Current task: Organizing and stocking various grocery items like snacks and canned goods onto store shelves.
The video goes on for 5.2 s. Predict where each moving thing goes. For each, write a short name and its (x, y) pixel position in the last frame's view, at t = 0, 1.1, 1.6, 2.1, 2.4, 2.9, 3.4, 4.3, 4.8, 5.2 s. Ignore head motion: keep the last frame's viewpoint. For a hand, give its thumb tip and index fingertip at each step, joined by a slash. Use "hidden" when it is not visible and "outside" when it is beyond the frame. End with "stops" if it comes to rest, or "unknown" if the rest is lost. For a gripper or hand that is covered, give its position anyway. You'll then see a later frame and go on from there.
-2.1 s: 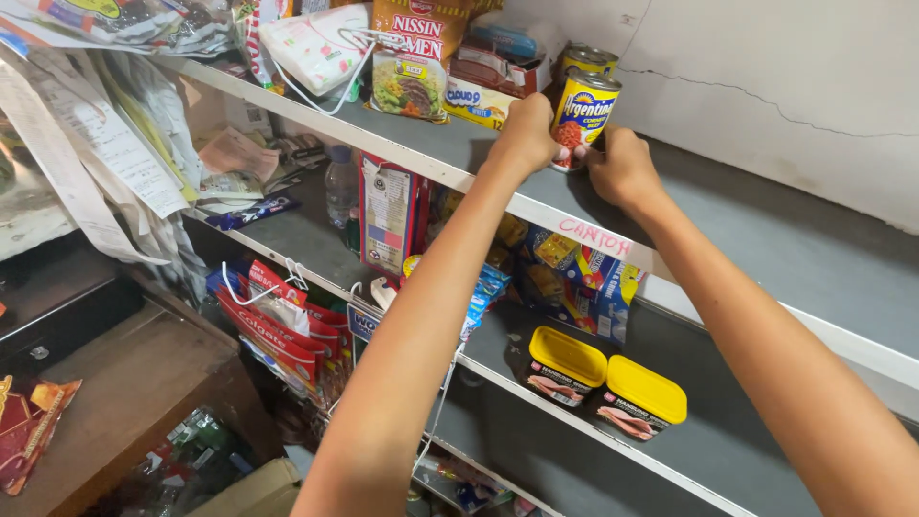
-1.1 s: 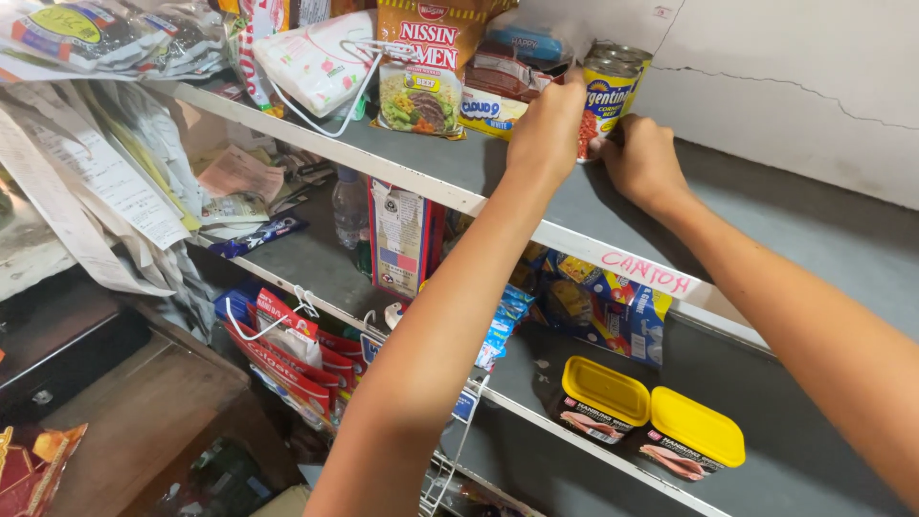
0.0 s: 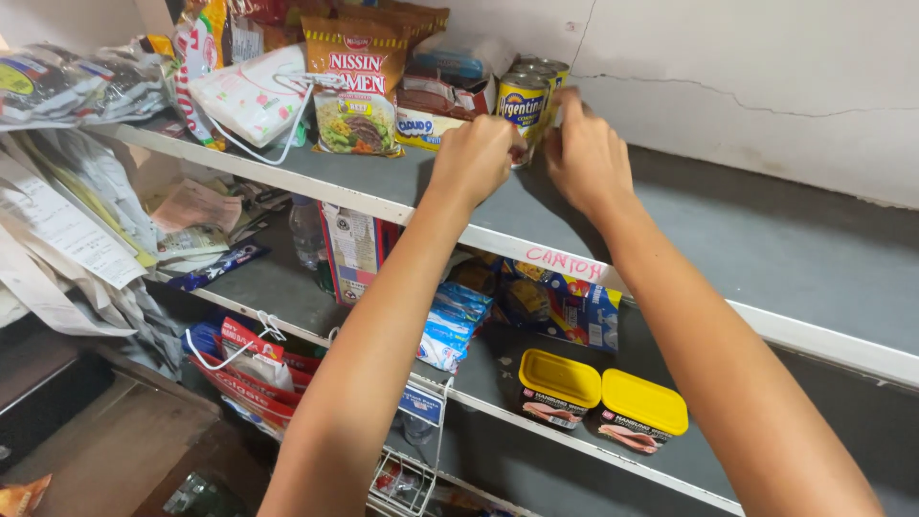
left hand: (503, 151)/(518, 145) (551, 234)/(556, 204) unknown
right hand: (550, 137)/(563, 101) (582, 268)/(624, 213) (764, 354)/(828, 284) outside unknown

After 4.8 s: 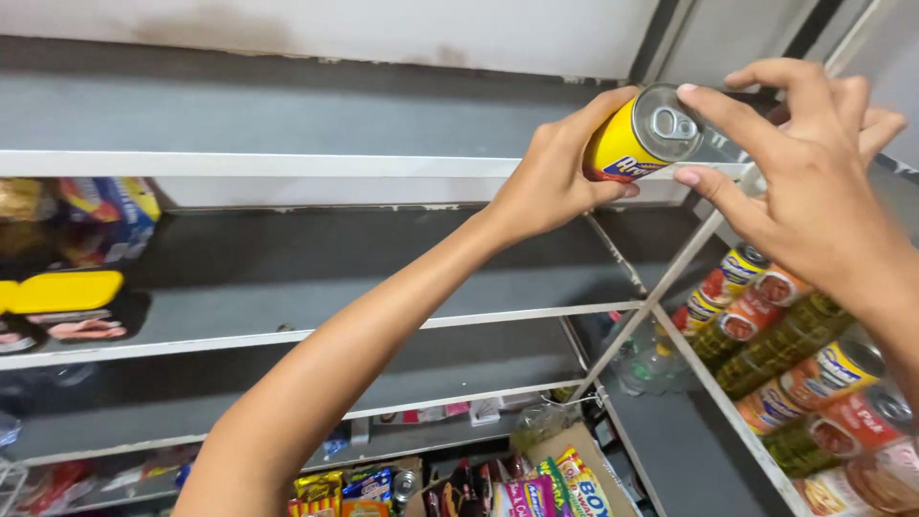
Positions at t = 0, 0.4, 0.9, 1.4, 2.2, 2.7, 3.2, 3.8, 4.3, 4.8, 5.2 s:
yellow Argentina corned beef can: (639, 136) (472, 181) (265, 202) outside outside outside outside outside outside stops
left hand: (636, 187)/(639, 84) (485, 229)/(478, 119) (306, 270)/(291, 136) outside outside outside outside outside outside outside outside
right hand: (682, 184)/(690, 109) (501, 225)/(473, 163) (336, 214)/(312, 155) outside outside outside outside outside outside outside (189, 177)/(204, 114)

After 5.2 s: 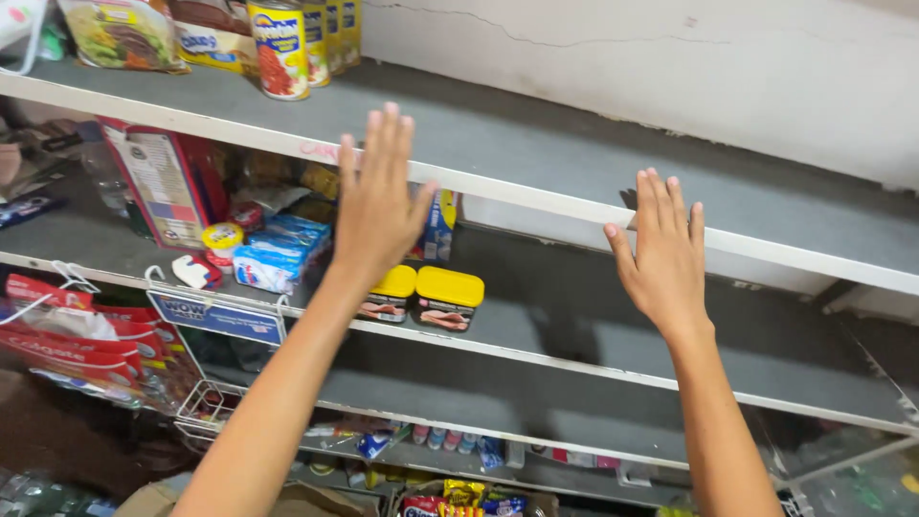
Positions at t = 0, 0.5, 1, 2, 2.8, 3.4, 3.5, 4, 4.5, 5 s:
left hand: (423, 178)/(389, 116) (686, 255)/(703, 185) (762, 301)/(832, 212) outside outside outside outside outside outside outside
right hand: (609, 225)/(643, 175) (727, 280)/(777, 214) (803, 291)/(853, 222) unknown

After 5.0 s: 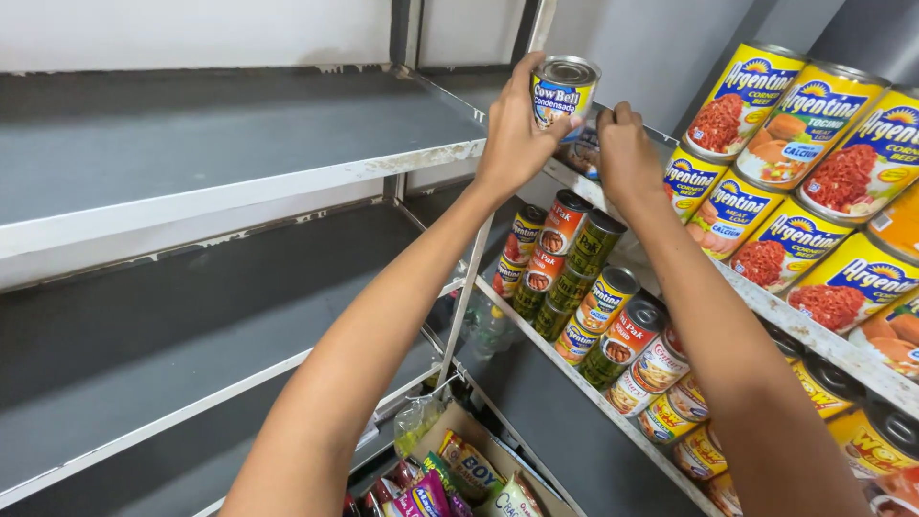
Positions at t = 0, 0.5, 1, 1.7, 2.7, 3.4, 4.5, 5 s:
Cow Bell condensed milk can: (561, 98) (606, 92) (620, 103) (615, 108) (627, 108) (627, 108) (627, 108) hidden
Cow Bell condensed milk can: (583, 149) (604, 158) (604, 158) (604, 158) (604, 158) (604, 158) (604, 158) hidden
yellow Argentina corned beef can: (740, 102) (740, 102) (740, 102) (740, 102) (740, 102) (743, 100) (512, 71) (163, 166)
left hand: (572, 116)/(539, 50) (617, 105)/(587, 46) (623, 118)/(601, 59) (613, 132)/(594, 60) (634, 125)/(641, 65) (738, 112)/(715, 85) (510, 72)/(492, 46) (219, 141)/(225, 123)
right hand: (600, 167)/(607, 127) (569, 235)/(601, 188) (592, 231)/(606, 186) (585, 234)/(604, 187) (586, 233)/(604, 187) (573, 238)/(590, 191) (552, 245)/(578, 189) (266, 233)/(264, 116)

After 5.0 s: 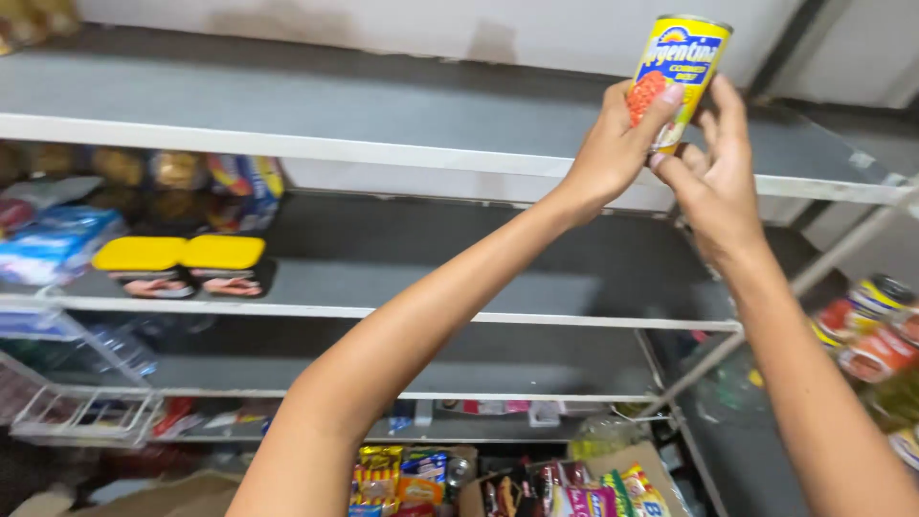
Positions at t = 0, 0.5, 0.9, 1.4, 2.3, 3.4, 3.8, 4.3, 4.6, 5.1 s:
yellow Argentina corned beef can: (675, 83) (322, 46) (76, 17) outside outside outside outside outside hidden hidden
left hand: (670, 86)/(649, 82) (340, 54)/(353, 66) (123, 33)/(116, 14) outside outside outside (129, 169)/(56, 103) (360, 209)/(344, 140) (466, 229)/(477, 156) (872, 307)/outside
right hand: (659, 159)/(700, 76) (363, 119)/(343, 33) (137, 74)/(168, 6) outside outside (35, 144)/(5, 89) (201, 181)/(145, 110) (369, 209)/(357, 142) (479, 228)/(489, 164) outside

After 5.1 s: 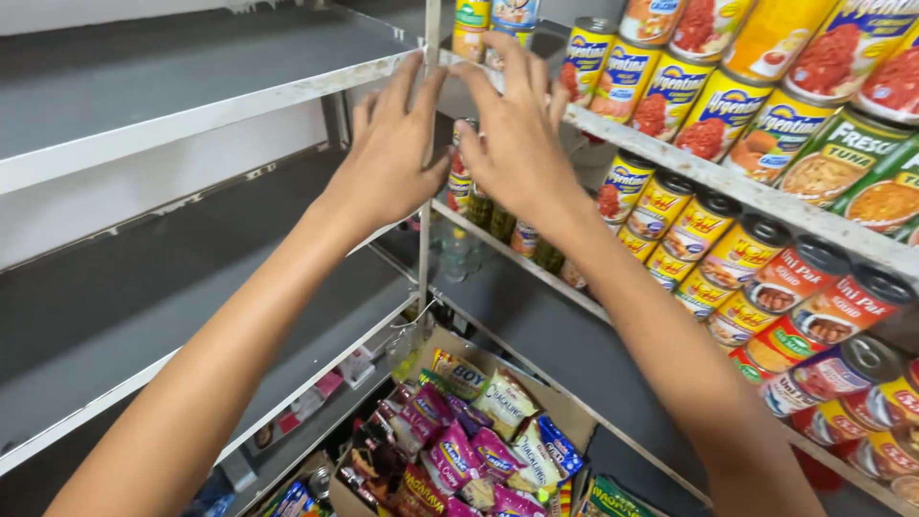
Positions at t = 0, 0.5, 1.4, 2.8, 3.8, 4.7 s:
Argentina tocino meat loaf can: (650, 19) (697, 5) outside (557, 51) hidden (570, 39)
yellow Argentina corned beef can: (583, 62) (583, 62) (583, 62) (583, 62) (618, 11) (635, 55)
left hand: (445, 154)/(433, 61) (682, 43)/outside outside (570, 109)/(561, 90) (632, 30)/(607, 11) (653, 66)/(633, 44)
right hand: (462, 133)/(458, 66) outside outside (583, 50)/outside outside outside

